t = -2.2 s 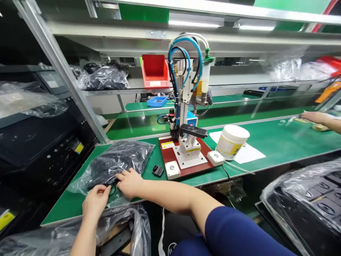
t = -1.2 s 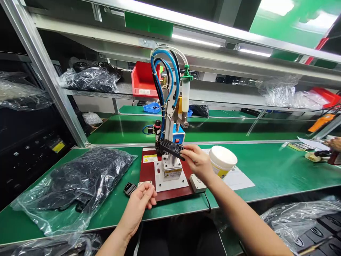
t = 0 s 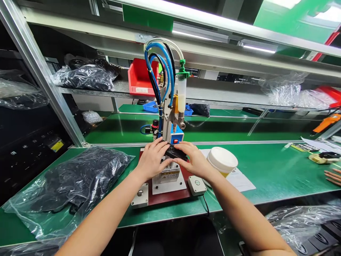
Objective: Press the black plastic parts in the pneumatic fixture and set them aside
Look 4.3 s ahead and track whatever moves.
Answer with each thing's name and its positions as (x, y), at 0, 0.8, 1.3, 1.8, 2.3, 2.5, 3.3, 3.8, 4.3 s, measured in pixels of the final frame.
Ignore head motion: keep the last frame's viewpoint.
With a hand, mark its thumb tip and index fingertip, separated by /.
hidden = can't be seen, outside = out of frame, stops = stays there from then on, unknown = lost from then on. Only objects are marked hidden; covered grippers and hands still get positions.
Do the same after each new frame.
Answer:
left hand: (171, 159)/(170, 146) (138, 209)/(140, 194) (147, 202)/(143, 192) (153, 224)/(155, 219) (153, 229)/(157, 225) (154, 232)/(160, 229) (158, 232)/(164, 232) (157, 235)/(163, 234) (157, 237)/(162, 235)
right hand: (174, 160)/(173, 148) (200, 198)/(199, 187) (194, 189)/(194, 183) (204, 209)/(201, 203) (200, 209)/(197, 205) (198, 209)/(195, 205) (197, 209)/(193, 206) (196, 211)/(192, 207) (195, 211)/(191, 208)

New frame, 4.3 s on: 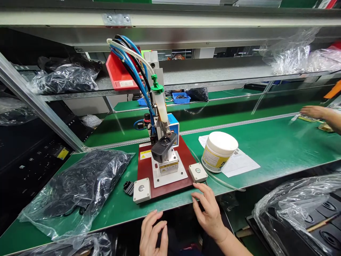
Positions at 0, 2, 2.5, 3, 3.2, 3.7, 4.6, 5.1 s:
black plastic housing shell: hidden (315, 232) outside (197, 220) (189, 221) (205, 186) (208, 180) (190, 150)
right hand: (197, 199)/(192, 196) (296, 215)/(311, 211) outside (217, 232)/(211, 216) (201, 236)/(198, 214) (223, 189)/(220, 190) (225, 182)/(220, 182) (207, 155)/(207, 151)

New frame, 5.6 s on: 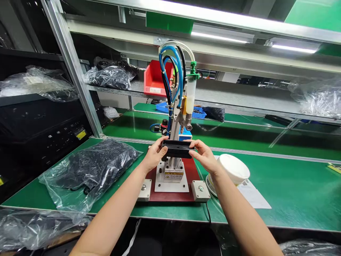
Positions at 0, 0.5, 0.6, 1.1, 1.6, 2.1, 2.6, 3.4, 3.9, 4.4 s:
black plastic housing shell: (177, 147) (179, 147) (179, 147) (180, 147) (179, 148) (177, 148) (179, 148) (179, 149) (229, 212) (249, 226)
left hand: (167, 146)/(168, 137) (167, 143)/(169, 140) (166, 143)/(169, 140) (165, 143)/(169, 141) (166, 144)/(168, 140) (164, 143)/(169, 141) (166, 142)/(168, 141) (166, 144)/(167, 144) (219, 215)/(215, 195) (240, 235)/(230, 212)
right hand: (190, 151)/(191, 147) (190, 151)/(186, 140) (190, 151)/(186, 140) (189, 152)/(186, 142) (195, 150)/(186, 140) (192, 144)/(183, 142) (192, 142)/(184, 142) (197, 143)/(187, 140) (248, 194)/(228, 180) (250, 220)/(250, 199)

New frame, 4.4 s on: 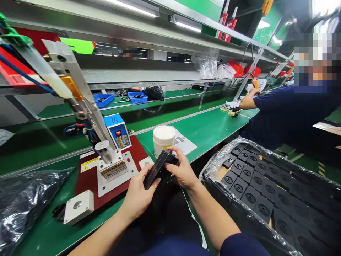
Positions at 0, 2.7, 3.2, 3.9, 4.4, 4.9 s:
black plastic housing shell: (160, 169) (190, 127) stops
small black plastic clip: (60, 212) (60, 212) (60, 212) (60, 212) (60, 196) (59, 197)
left hand: (161, 178)/(158, 167) (152, 208)/(150, 212) (32, 238)/(26, 251) outside (62, 205)/(53, 191) outside

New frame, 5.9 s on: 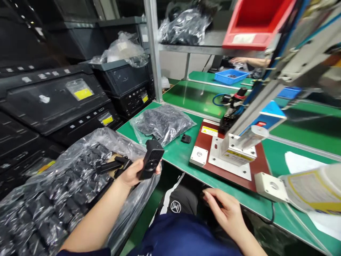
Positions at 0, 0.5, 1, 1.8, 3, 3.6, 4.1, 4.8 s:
ribbed black plastic cover: (151, 159) (231, 177) (276, 142) (269, 132) stops
small black ring: hidden hidden hidden hidden hidden (156, 138) (150, 138) (236, 181)
left hand: (143, 163)/(158, 163) (227, 189)/(227, 168) (257, 140)/(249, 126) (253, 134)/(244, 125) (179, 143)/(178, 143) (157, 140)/(156, 137) (147, 137)/(147, 132) (221, 178)/(237, 175)
right hand: (208, 195)/(204, 194) (240, 197)/(251, 179) (284, 158)/(291, 138) (276, 143)/(274, 127) (299, 206)/(291, 200) (292, 208)/(288, 200) (287, 206)/(285, 199) (242, 186)/(238, 176)

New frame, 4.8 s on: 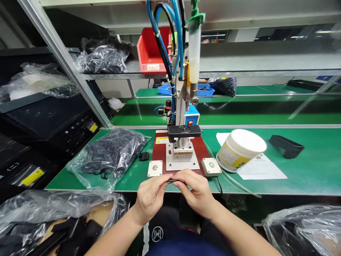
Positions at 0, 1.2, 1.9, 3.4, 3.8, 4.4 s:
left hand: (164, 183)/(171, 175) (176, 151)/(176, 136) unknown
right hand: (176, 184)/(169, 178) (206, 148)/(203, 137) (208, 172)/(211, 171) unknown

